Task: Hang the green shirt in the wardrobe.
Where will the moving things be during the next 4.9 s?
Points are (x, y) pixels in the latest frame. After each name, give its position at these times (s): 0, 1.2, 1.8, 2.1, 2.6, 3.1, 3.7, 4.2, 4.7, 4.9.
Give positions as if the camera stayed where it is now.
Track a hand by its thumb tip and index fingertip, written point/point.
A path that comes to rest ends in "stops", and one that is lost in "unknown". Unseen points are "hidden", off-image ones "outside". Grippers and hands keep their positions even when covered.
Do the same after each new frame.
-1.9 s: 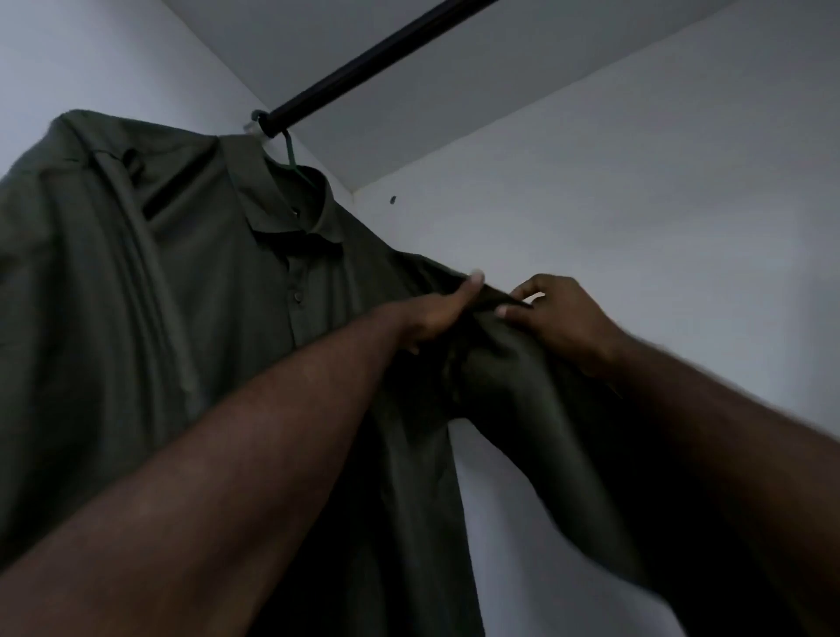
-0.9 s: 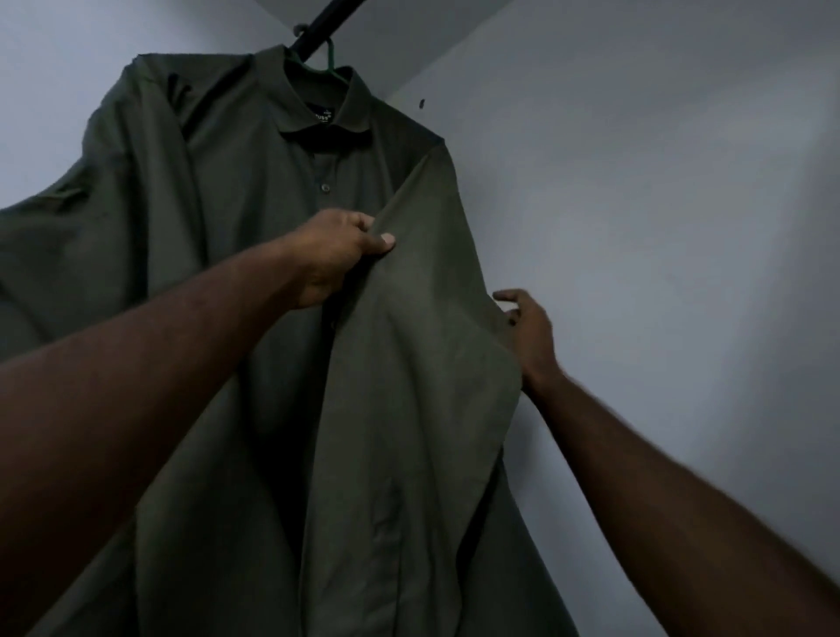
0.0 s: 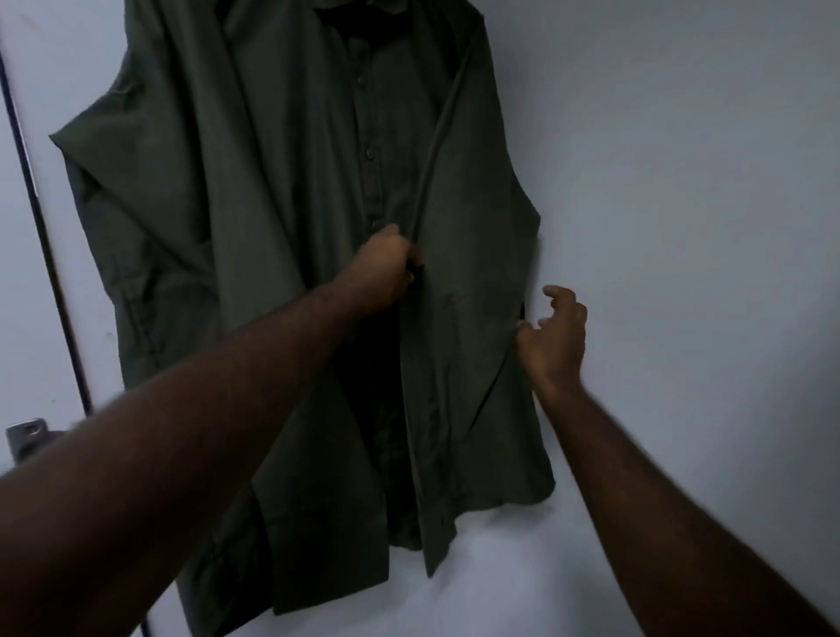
green long-sleeved shirt: (322, 236) (306, 274) (340, 303) (340, 257) (310, 244) (285, 265) (285, 265) hidden hidden hidden
left hand: (404, 273)/(413, 260) (397, 331)/(398, 294) (362, 476)/(363, 442) (401, 421)/(407, 387) (277, 76)/outside (446, 298)/(451, 199) unknown
right hand: (518, 322)/(541, 291) (439, 397)/(473, 391) (381, 499)/(413, 450) (407, 416)/(419, 391) (287, 11)/outside (416, 235)/(488, 123) unknown

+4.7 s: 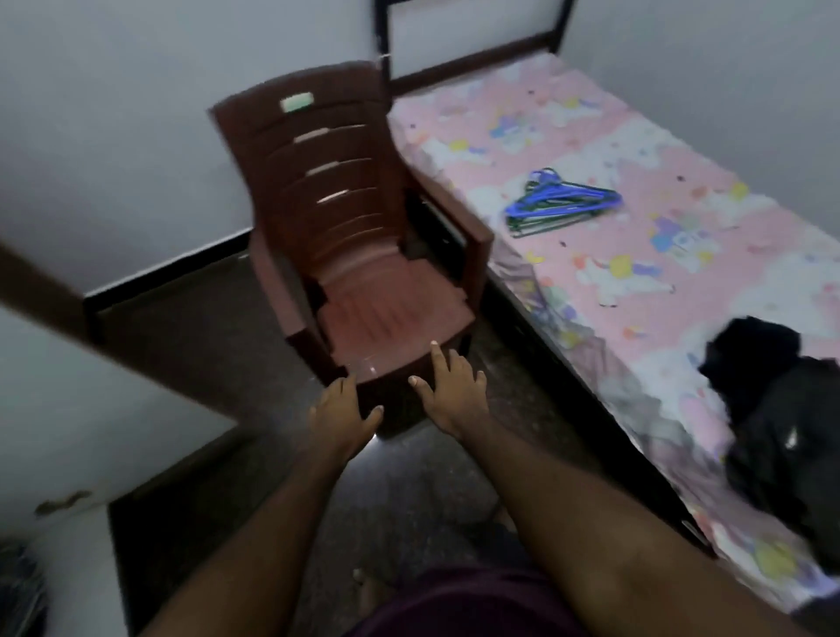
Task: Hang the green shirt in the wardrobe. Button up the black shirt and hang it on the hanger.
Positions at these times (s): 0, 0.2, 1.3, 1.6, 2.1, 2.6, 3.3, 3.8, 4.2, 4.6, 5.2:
black button-up shirt: (794, 447) (794, 447) (794, 447) (794, 447) (767, 443) outside (721, 289) (633, 175) (640, 198) (699, 228) (711, 234)
left hand: (380, 406)/(356, 375) (487, 374)/(464, 345) (754, 318)/(739, 312) (811, 316)/(791, 310) (797, 332)/(779, 332) outside outside (632, 74)/(623, 78) (673, 92)/(677, 85) (794, 57)/(762, 74) (778, 93)/(767, 111)
right hand: (413, 375)/(437, 342) (538, 351)/(563, 335) (791, 348)/(800, 361) (837, 355)/(832, 360) outside outside outside (728, 20)/(726, 19) (799, 10)/(792, 13) (829, 70)/outside outside

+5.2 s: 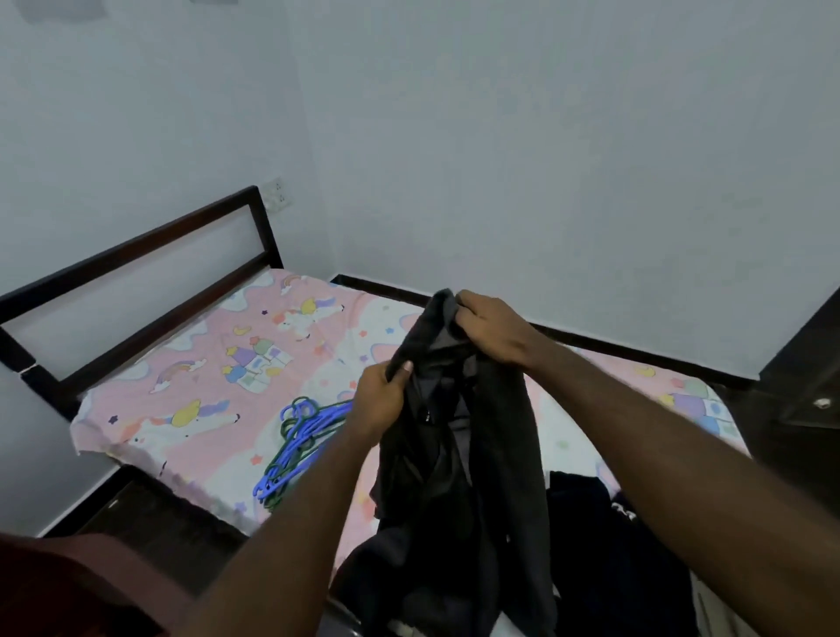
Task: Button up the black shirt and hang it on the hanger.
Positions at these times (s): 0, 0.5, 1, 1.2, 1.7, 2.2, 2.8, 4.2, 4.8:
black button-up shirt: (459, 473) (420, 414) (398, 249) (388, 237) (398, 264) (447, 502) (412, 416) (417, 521) (427, 447)
left hand: (409, 364)/(408, 388) (375, 262)/(376, 267) (258, 42)/(238, 33) (215, 25)/(216, 10) (162, 62)/(189, 48) (374, 633)/(390, 616) (253, 381)/(266, 340) (227, 356)/(245, 340) (313, 351)/(305, 341)
right hand: (453, 305)/(456, 324) (442, 237)/(426, 236) (479, 102)/(492, 73) (543, 44)/(524, 23) (510, 47)/(488, 26) (545, 571)/(538, 564) (543, 331)/(531, 309) (683, 321)/(665, 328) (542, 325)/(547, 320)

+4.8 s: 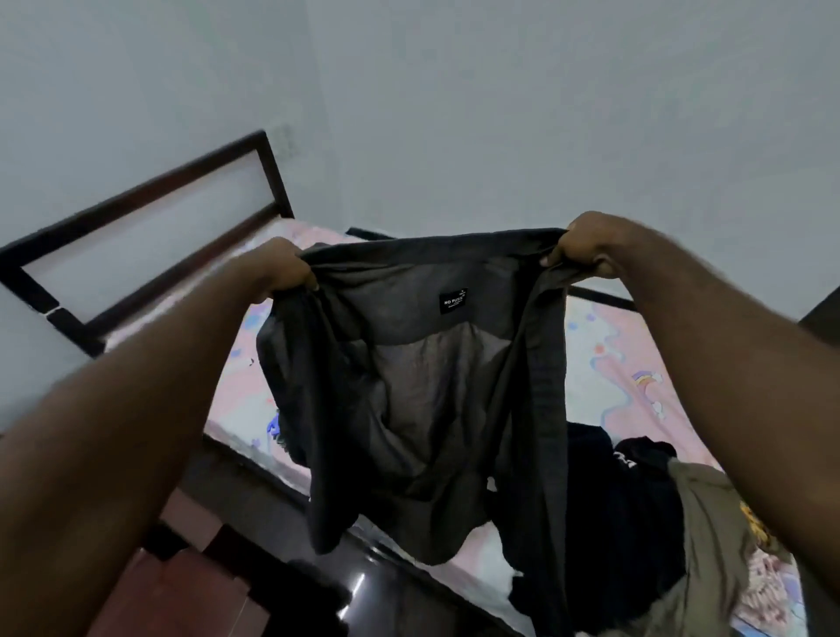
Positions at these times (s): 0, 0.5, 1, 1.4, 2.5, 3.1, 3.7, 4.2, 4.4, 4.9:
black button-up shirt: (427, 387) (437, 404) (433, 428) (439, 426) (439, 445) (440, 426) (441, 438) (422, 392) (427, 429) (437, 432)
green plastic hanger: hidden hidden (343, 355) (343, 355) (335, 350) (432, 343) (473, 353) (435, 346) (426, 371) (423, 370)
left hand: (312, 290)/(305, 280) (390, 443)/(364, 417) (382, 458)/(388, 435) (401, 435)/(393, 428) (327, 381)/(329, 381) (419, 379)/(425, 377) (417, 367)/(403, 367) (413, 349)/(411, 345) (415, 391)/(411, 383) (408, 403)/(404, 399)
right hand: (549, 267)/(554, 261) (456, 425)/(471, 413) (468, 459)/(473, 442) (478, 451)/(489, 449) (469, 388)/(471, 369) (450, 358)/(448, 363) (486, 375)/(484, 375) (433, 376)/(433, 372) (423, 401)/(418, 405) (498, 366)/(507, 355)

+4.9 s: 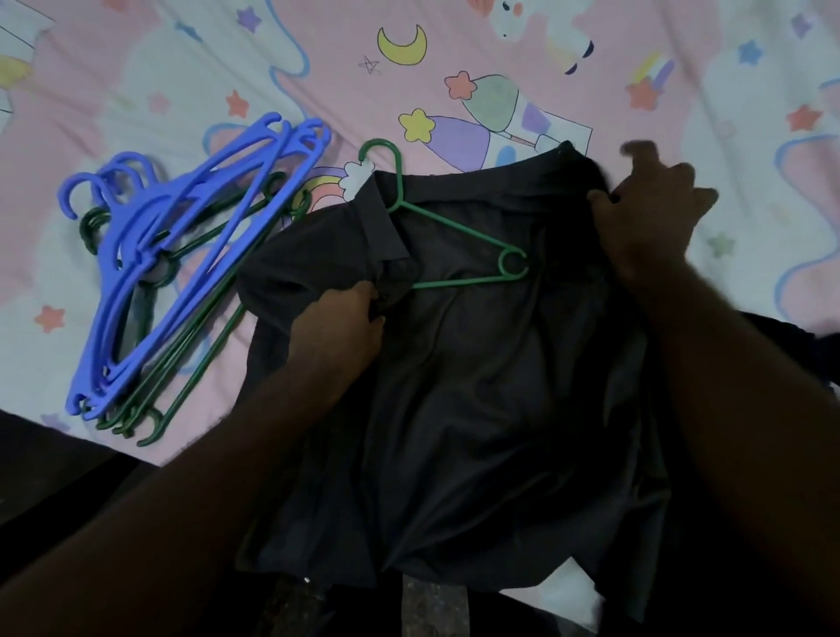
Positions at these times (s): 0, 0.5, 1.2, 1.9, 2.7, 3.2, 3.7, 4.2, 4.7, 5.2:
black button-up shirt: (459, 381) (447, 380) (443, 381) (456, 395) (450, 406) (444, 410) (451, 412) (453, 379) (453, 373) (454, 372)
left hand: (383, 314)/(372, 296) (427, 370)/(417, 388) (421, 262)/(414, 263) (431, 311)/(436, 306) (420, 319)/(434, 317) (439, 325)/(444, 327) (427, 327)/(438, 319) (421, 375)/(414, 355) (443, 354)/(430, 360) (428, 316)/(429, 322)
right hand: (598, 194)/(625, 159) (450, 329)/(458, 320) (471, 279)/(472, 303) (442, 322)/(450, 334) (443, 344)/(437, 340) (435, 334)/(446, 341) (436, 326)/(439, 327) (464, 325)/(473, 300) (467, 302)/(465, 294) (450, 329)/(450, 332)

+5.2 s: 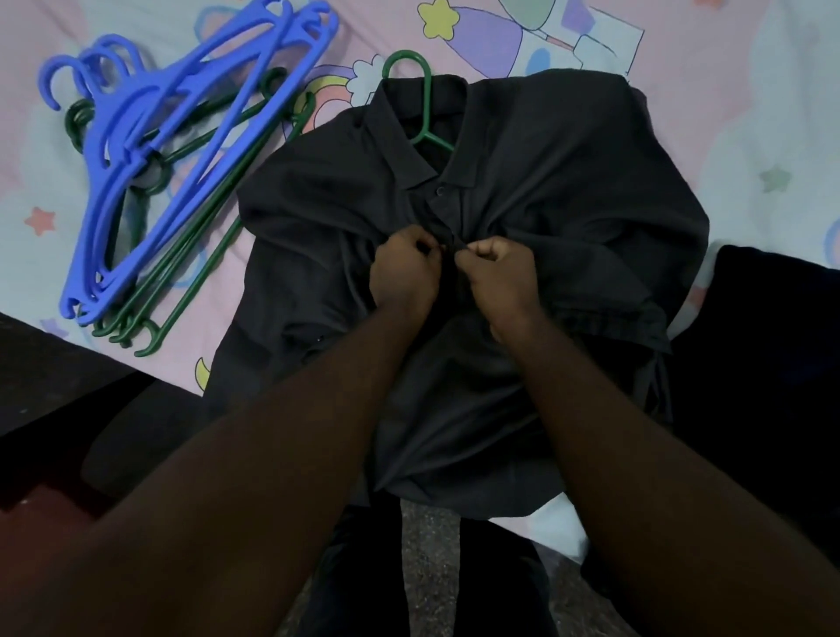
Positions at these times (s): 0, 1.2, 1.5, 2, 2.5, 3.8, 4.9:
left hand: (436, 242)/(436, 249) (445, 245)/(438, 264) (434, 250)/(445, 263) (442, 234)/(438, 231) (420, 255)/(428, 260) (441, 334)/(444, 331) (402, 357)/(397, 338)
right hand: (459, 256)/(458, 259) (441, 256)/(445, 263) (450, 255)/(445, 261) (452, 222)/(448, 226) (465, 266)/(479, 253) (462, 334)/(452, 333) (496, 348)/(497, 339)

